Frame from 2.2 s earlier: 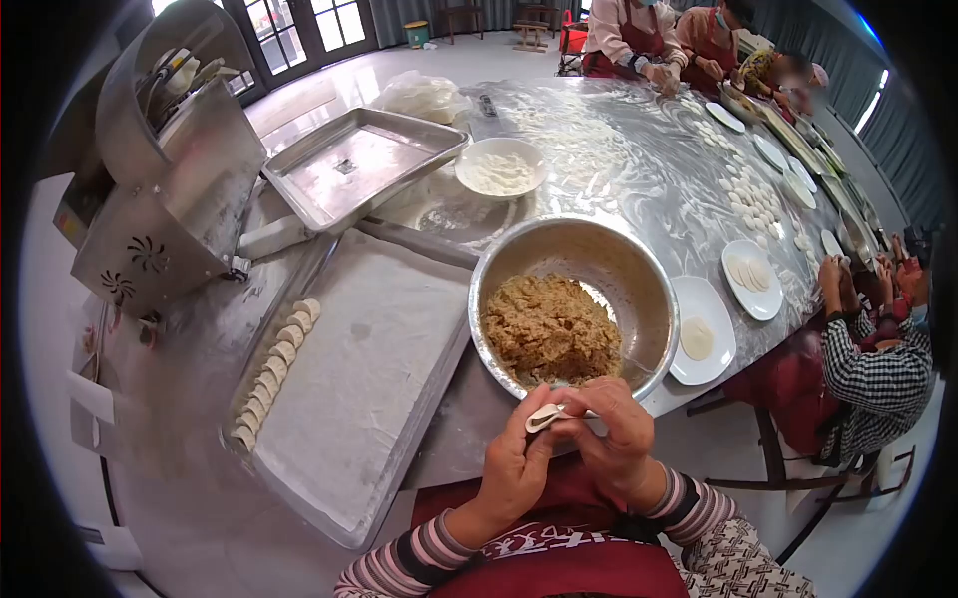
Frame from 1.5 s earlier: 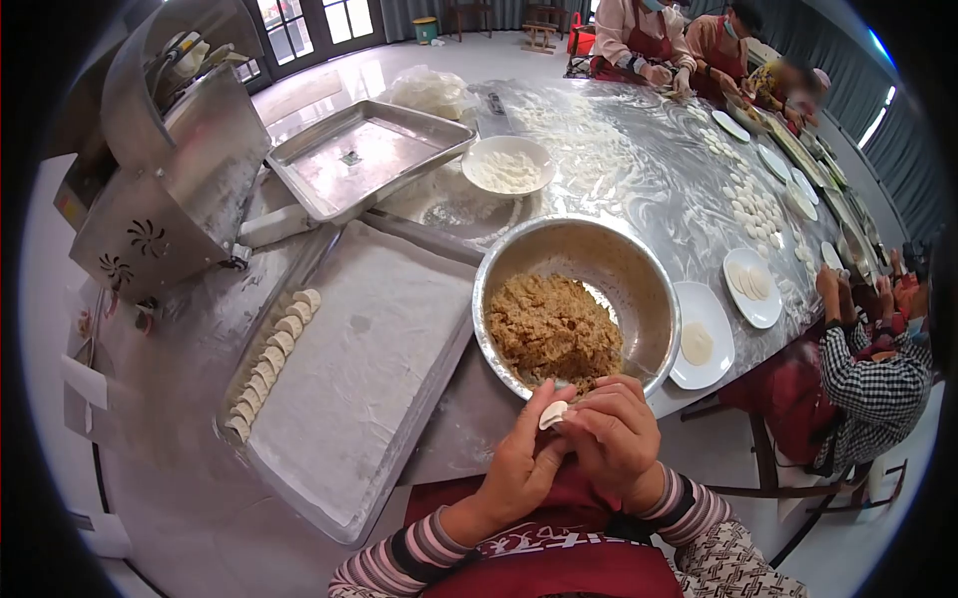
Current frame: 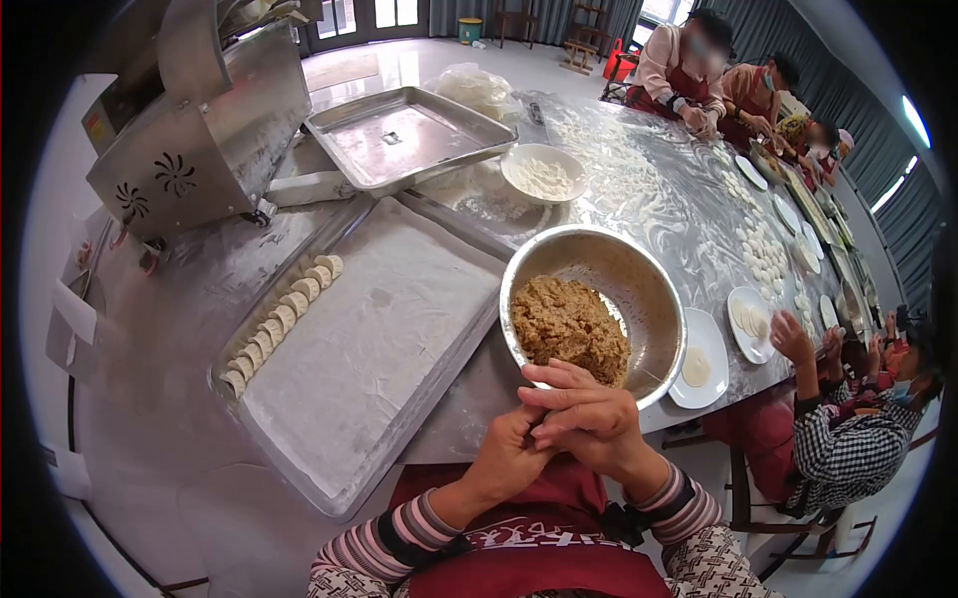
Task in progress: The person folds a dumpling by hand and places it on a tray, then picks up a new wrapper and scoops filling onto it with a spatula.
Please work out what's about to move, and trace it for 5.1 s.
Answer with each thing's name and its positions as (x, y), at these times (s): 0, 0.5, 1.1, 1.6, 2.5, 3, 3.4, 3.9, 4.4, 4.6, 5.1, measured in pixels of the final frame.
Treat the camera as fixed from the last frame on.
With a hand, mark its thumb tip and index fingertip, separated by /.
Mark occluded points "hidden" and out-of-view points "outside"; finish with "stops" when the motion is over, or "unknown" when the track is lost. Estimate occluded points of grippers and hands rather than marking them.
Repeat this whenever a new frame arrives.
crescent-shaped dumpling: (539, 431) (539, 425) (538, 423) (560, 408) (563, 422) (556, 427) hidden hidden hidden hidden (522, 419)
left hand: (566, 437)/(569, 408) (562, 432)/(562, 394) (559, 427)/(561, 391) (570, 418)/(568, 387) (535, 386)/(587, 389) (528, 382)/(586, 403) (528, 374)/(583, 394) (520, 368)/(575, 375) (519, 367)/(575, 383) (513, 377)/(572, 392) (488, 384)/(552, 394)
right hand: (540, 451)/(539, 434) (537, 444)/(537, 426) (542, 442)/(539, 408) (565, 416)/(573, 374) (574, 424)/(573, 401) (564, 434)/(555, 420) (551, 440)/(543, 426) (544, 453)/(531, 434) (538, 448)/(533, 437) (534, 439)/(523, 422) (523, 441)/(517, 422)

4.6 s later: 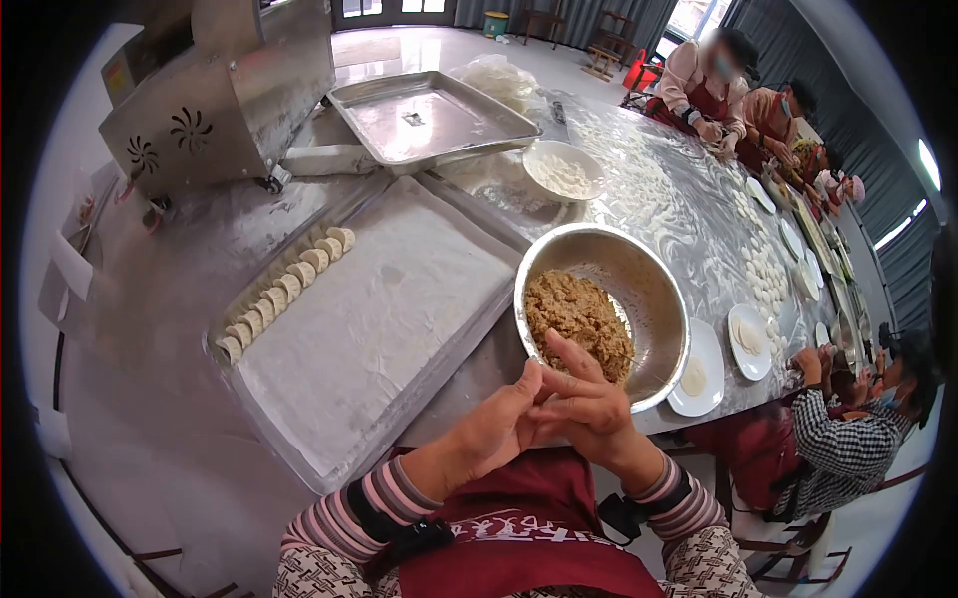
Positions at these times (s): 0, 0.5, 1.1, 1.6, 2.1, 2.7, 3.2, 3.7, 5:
crescent-shaped dumpling: hidden (535, 406) (517, 398) (488, 393) (364, 357) (372, 220) (354, 223) stops
left hand: (532, 362)/(585, 383) (504, 368)/(564, 384) (470, 363)/(535, 368) (437, 362)/(505, 358) (322, 299)/(389, 310) (363, 418)/(359, 383) (352, 431)/(354, 389) (362, 432)/(358, 394) (532, 410)/(541, 390)
right hand: (543, 428)/(535, 410) (534, 429)/(531, 408) (523, 402)/(527, 370) (496, 403)/(503, 373) (390, 368)/(361, 339) (371, 224)/(375, 222) (358, 220)/(362, 216) (358, 216)/(365, 214) (699, 375)/(707, 372)

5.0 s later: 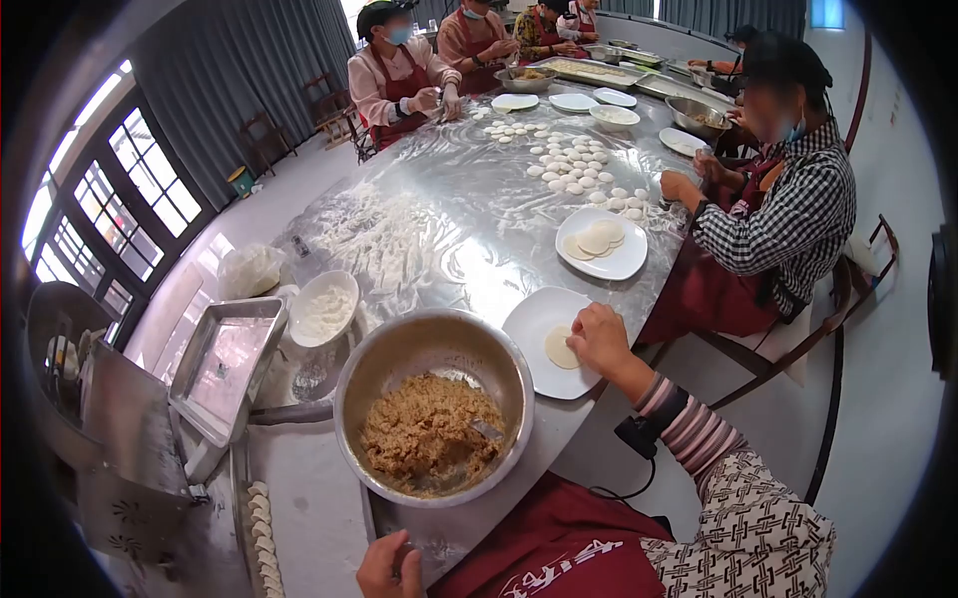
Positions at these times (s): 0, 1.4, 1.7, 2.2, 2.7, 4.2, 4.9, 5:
round dumpling wrapper: (563, 348) (417, 484) (427, 495) (345, 512) (366, 535) (379, 510) (368, 506) (365, 509)
flat metal spatula: (489, 432) (489, 432) (489, 432) (489, 432) (480, 435) (447, 443) (449, 466) (451, 465)
left hand: (411, 551)/(404, 533) (407, 481)/(412, 459) (417, 485)/(420, 466) (321, 502)/(332, 489) (378, 526)/(361, 515) (347, 500)/(381, 476) (331, 506)/(367, 474) (327, 509)/(363, 478)
right hand: (571, 339)/(577, 328) (450, 458)/(437, 437) (432, 474)/(423, 456) (505, 440)/(488, 408) (489, 433)/(477, 433) (461, 422)/(456, 425) (474, 474)/(462, 466) (470, 470)/(460, 465)

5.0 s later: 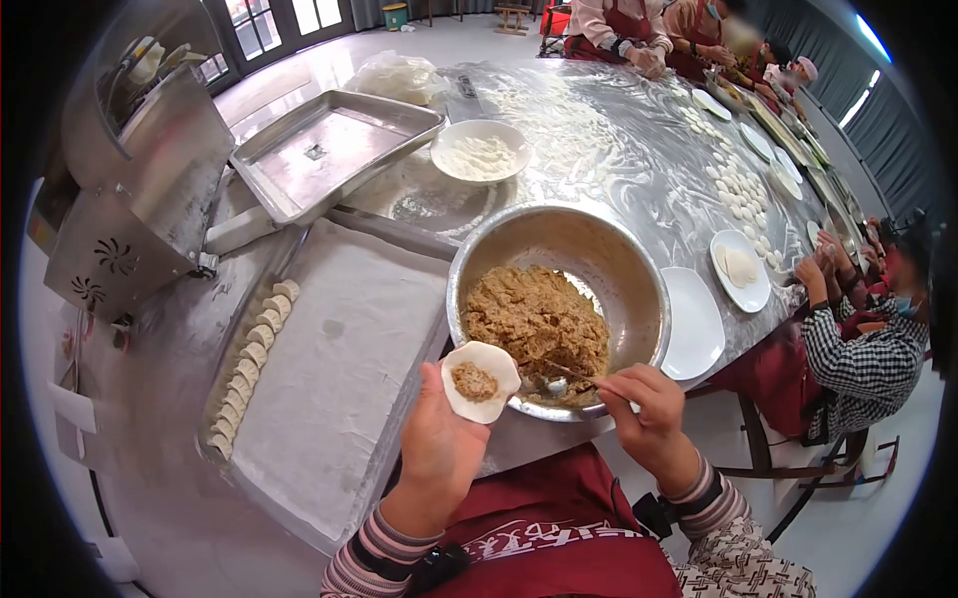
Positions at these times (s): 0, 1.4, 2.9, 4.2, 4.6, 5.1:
round dumpling wrapper: (477, 381) (454, 396) (482, 400) (491, 403) (482, 387) (519, 409)
flat metal spatula: (581, 378) (577, 359) (513, 439) (513, 415) (515, 428) (568, 395)
left hand: (417, 359)/(478, 343) (405, 379)/(447, 358) (427, 380)/(480, 360) (403, 369)/(499, 350) (405, 360)/(488, 338) (431, 368)/(535, 366)
right hand: (605, 393)/(605, 383) (618, 347)/(604, 349) (552, 491)/(543, 486) (549, 463)/(539, 462) (546, 478)/(542, 477) (634, 379)/(619, 377)

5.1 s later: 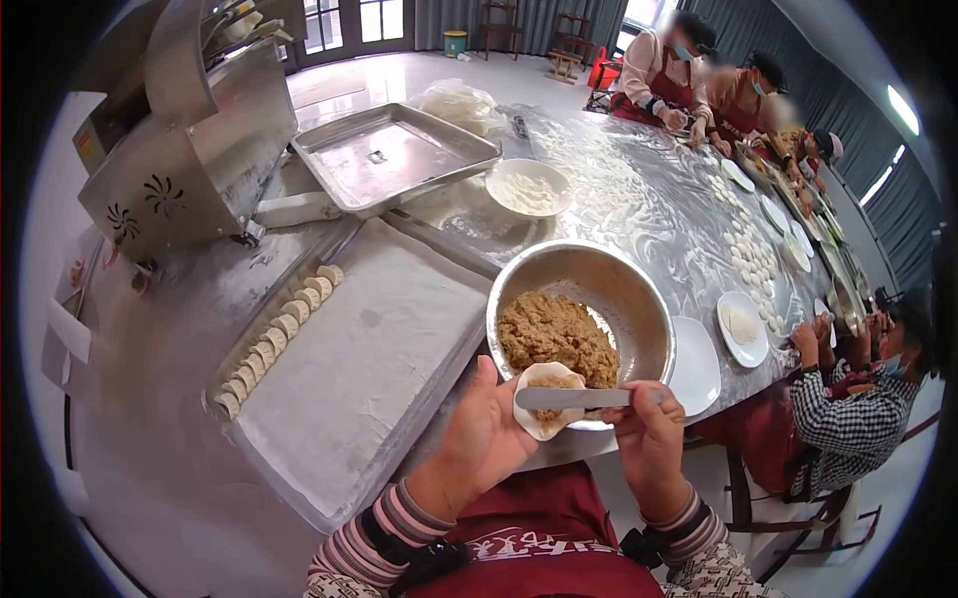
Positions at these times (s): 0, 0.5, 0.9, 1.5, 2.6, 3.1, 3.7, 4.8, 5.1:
round dumpling wrapper: (548, 399) (544, 407) (538, 407) (546, 416) (558, 424) (552, 429) (564, 426) (544, 427) (544, 428)
flat metal spatula: (587, 398) (608, 401) (629, 403) (594, 402) (644, 394) stops
left hand: (482, 351)/(564, 367) (481, 356)/(565, 375) (474, 358)/(552, 374) (496, 364)/(565, 382) (508, 376)/(571, 390) (576, 443)/(574, 404) (572, 443)/(567, 400) (555, 434)/(551, 407) (555, 438)/(550, 410)
right hand: (643, 389)/(631, 387) (657, 389)/(646, 387) (690, 383)/(676, 384) (647, 381)/(638, 383) (583, 458)/(587, 442) (573, 426)/(583, 411) (574, 434)/(577, 415) stops

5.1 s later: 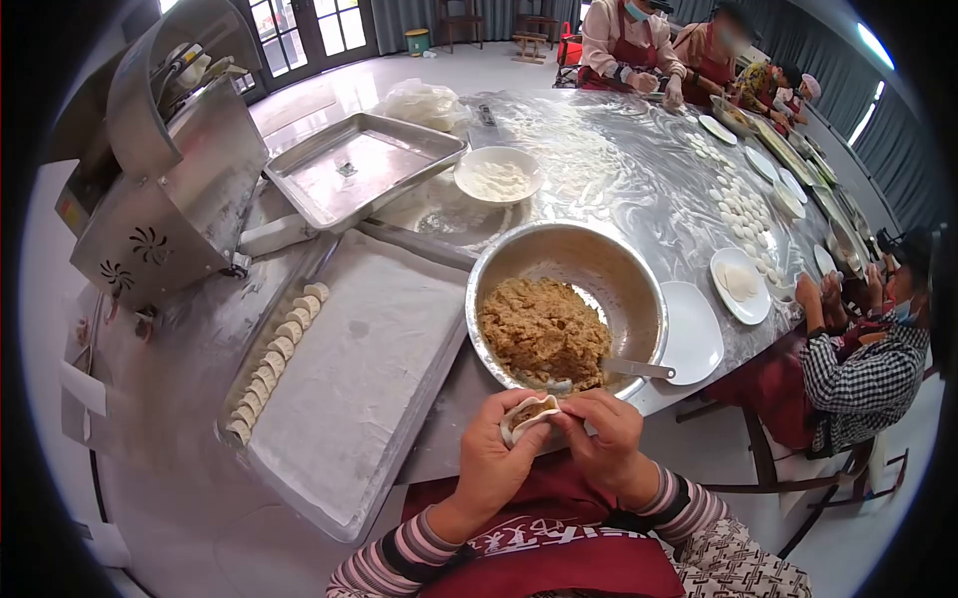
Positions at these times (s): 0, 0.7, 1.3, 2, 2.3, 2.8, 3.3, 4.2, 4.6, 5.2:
left hand: (542, 425)/(533, 398) (549, 432)/(542, 403) (539, 425)/(524, 392) (542, 430)/(540, 398) (537, 423)/(525, 391) (543, 431)/(551, 397) (534, 417)/(528, 384) (537, 424)/(542, 383) (540, 424)/(532, 381) (527, 431)/(547, 382)

